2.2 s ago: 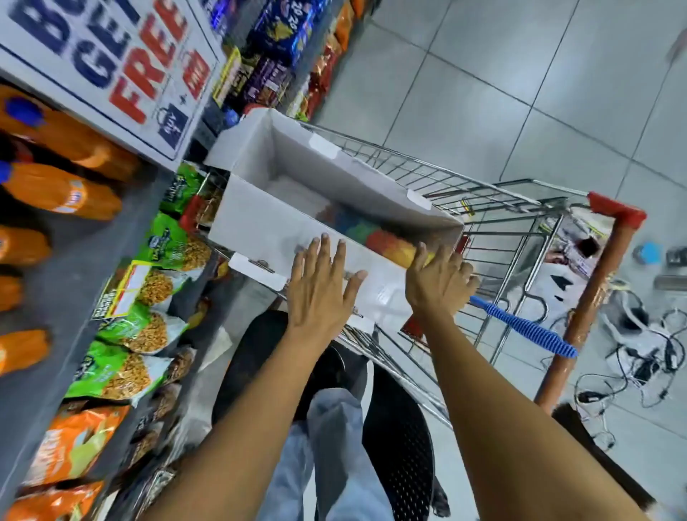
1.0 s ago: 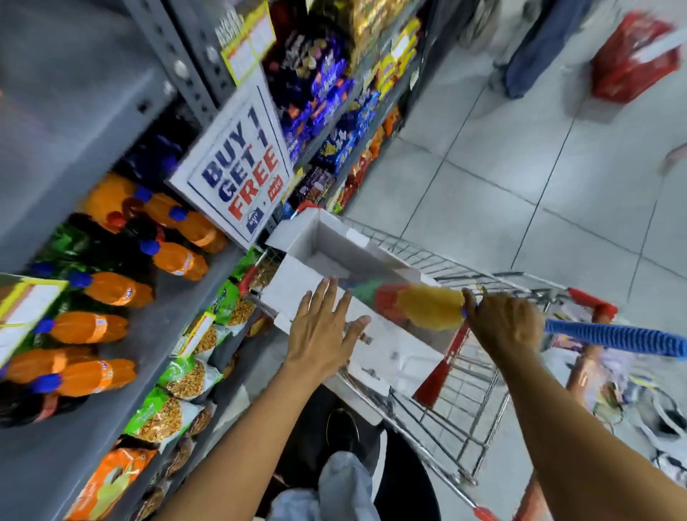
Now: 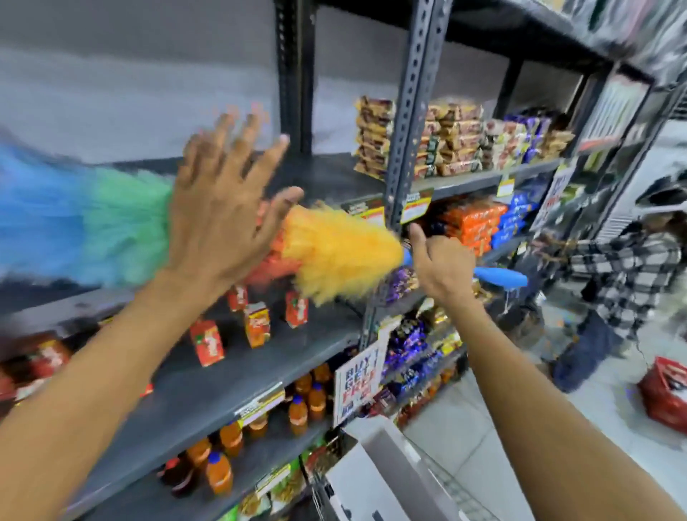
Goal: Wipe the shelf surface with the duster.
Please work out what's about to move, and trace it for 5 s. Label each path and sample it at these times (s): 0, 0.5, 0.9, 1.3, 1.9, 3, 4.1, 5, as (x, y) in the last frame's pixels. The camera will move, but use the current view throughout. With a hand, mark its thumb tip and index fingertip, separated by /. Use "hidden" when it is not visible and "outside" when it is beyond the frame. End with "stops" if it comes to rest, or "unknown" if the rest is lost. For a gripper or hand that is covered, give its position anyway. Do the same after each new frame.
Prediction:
rainbow duster with blue handle: (317, 251) (62, 263) (151, 194) (116, 197) outside (134, 232) (315, 184) (244, 193)
left hand: (294, 184)/(276, 140) outside (6, 199)/outside outside outside (99, 197)/(70, 151) (260, 195)/(245, 160) (219, 203)/(201, 160)
right hand: (410, 225)/(425, 258) (161, 231)/(217, 241) (205, 188)/(243, 207) (169, 191)/(181, 184) outside (181, 225)/(201, 219) (354, 193)/(383, 210) (287, 204)/(328, 227)

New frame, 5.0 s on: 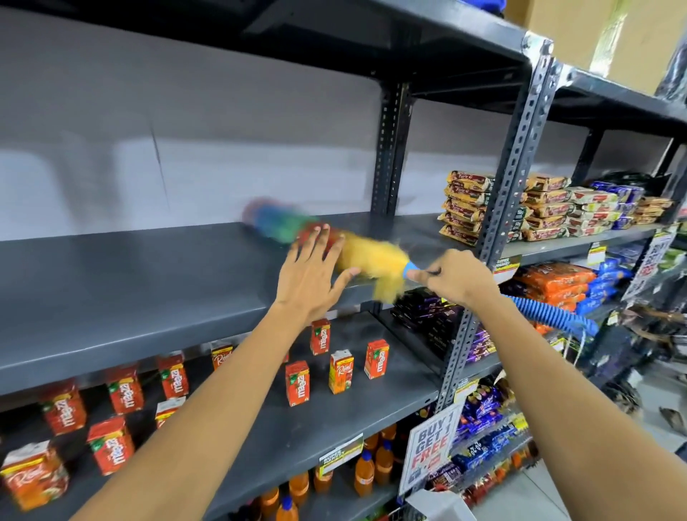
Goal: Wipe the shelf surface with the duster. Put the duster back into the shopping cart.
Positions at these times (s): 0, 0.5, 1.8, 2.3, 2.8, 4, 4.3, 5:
rainbow duster with blue handle: (367, 258) (220, 281) (202, 250) (323, 266) (418, 248) (364, 364) (498, 483) outside
left hand: (352, 266)/(339, 231) (193, 269)/(171, 228) (151, 256)/(128, 224) (304, 249)/(293, 221) (361, 266)/(350, 237) (440, 263)/(436, 227) (512, 385)/(507, 347) outside
right hand: (406, 270)/(441, 292) (270, 274)/(291, 279) (255, 258)/(281, 268) (381, 273)/(391, 276) (468, 262)/(501, 285) (450, 367)/(452, 361) (594, 491)/(629, 510) outside

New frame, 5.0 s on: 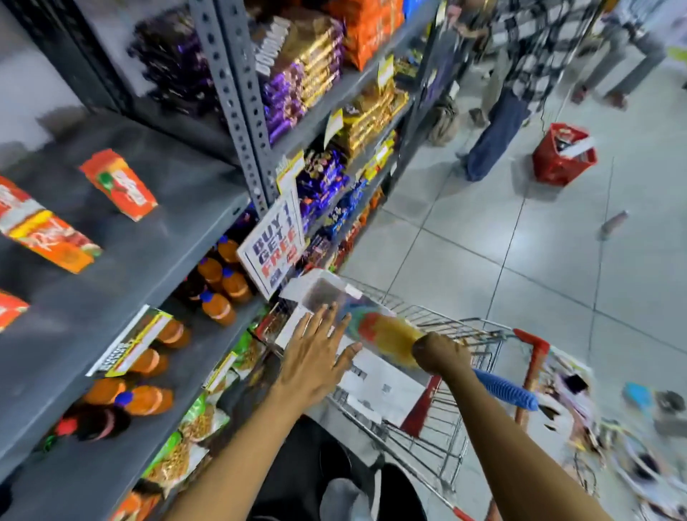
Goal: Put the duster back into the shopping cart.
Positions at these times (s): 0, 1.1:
rainbow duster with blue handle: (392, 336) (395, 360)
left hand: (359, 342)/(348, 307) (383, 381)/(375, 358)
right hand: (421, 348)/(426, 346) (414, 387)/(413, 374)

